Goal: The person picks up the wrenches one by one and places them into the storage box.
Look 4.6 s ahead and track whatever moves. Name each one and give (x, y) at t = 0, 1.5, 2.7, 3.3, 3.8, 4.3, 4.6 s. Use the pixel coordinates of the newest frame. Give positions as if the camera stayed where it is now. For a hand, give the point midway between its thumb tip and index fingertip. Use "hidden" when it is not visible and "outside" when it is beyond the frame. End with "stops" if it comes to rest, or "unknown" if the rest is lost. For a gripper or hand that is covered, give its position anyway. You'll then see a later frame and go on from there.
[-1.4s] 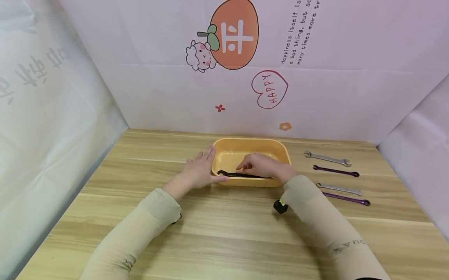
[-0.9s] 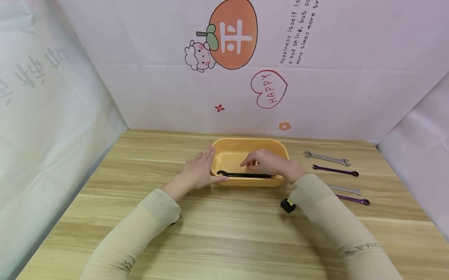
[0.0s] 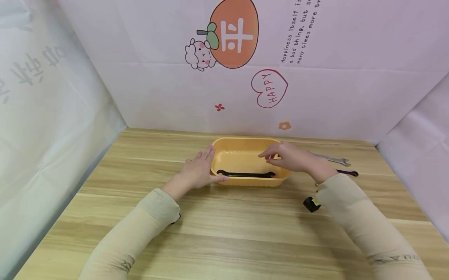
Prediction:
right hand: (268, 160) (313, 173) (332, 186) (334, 187) stops

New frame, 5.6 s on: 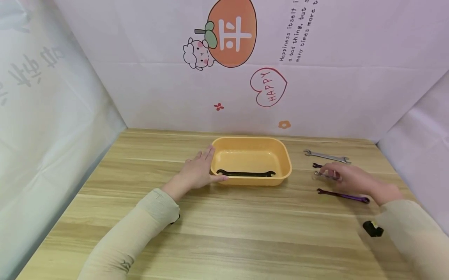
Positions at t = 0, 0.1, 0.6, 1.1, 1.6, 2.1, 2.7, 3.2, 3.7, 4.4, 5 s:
small silver combination wrench: (335, 178) (335, 177) (331, 171) (327, 168) (317, 162) (304, 160) (289, 158) (280, 157) (267, 156) (262, 159) (259, 161)
right hand: (332, 179) (331, 178) (328, 173) (324, 168) (314, 162) (300, 160) (287, 159) (278, 158) (264, 158) (260, 160) (257, 164)

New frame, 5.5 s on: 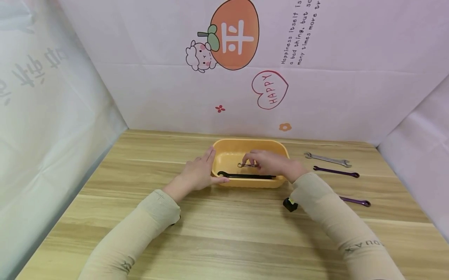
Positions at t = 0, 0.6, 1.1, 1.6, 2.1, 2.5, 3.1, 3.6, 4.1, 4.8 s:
small silver combination wrench: (257, 166) (256, 169) (256, 170) (256, 171) (254, 171) (252, 171) stops

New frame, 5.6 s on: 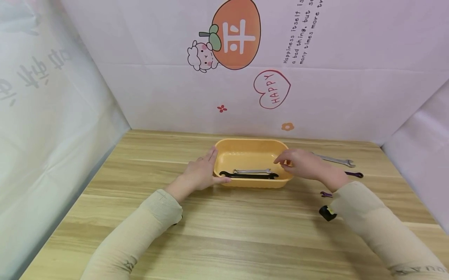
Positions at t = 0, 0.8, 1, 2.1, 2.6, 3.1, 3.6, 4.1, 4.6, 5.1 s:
purple combination wrench: (328, 195) (328, 195) (328, 195) (328, 195) (328, 195) (328, 195) (349, 198) (350, 198) (351, 198) (354, 196)
right hand: (283, 166) (306, 166) (310, 170) (325, 187) (334, 192) (340, 194) (343, 194) stops

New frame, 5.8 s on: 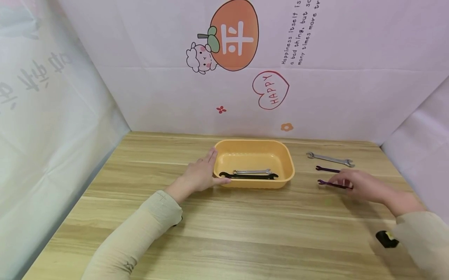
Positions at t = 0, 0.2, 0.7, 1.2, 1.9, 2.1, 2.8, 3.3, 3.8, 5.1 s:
purple combination wrench: (344, 187) (343, 184) (340, 177) (334, 170) (321, 163) (319, 162) (306, 158) (296, 157) (285, 155) (262, 160)
right hand: (340, 188) (338, 185) (336, 178) (331, 170) (317, 164) (315, 163) (303, 159) (293, 157) (283, 157) (261, 162)

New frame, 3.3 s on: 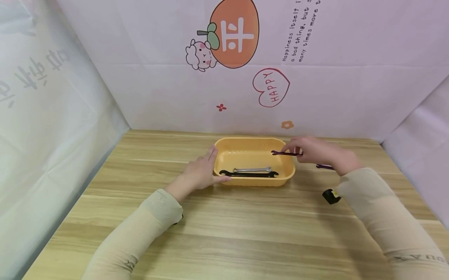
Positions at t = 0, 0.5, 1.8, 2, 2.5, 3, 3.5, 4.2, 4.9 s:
purple combination wrench: (297, 155) (286, 153) (262, 158) (261, 159) (259, 161) (260, 162) (260, 163) (260, 165) (260, 167)
right hand: (294, 156) (284, 155) (261, 160) (260, 161) (255, 164) (257, 165) stops

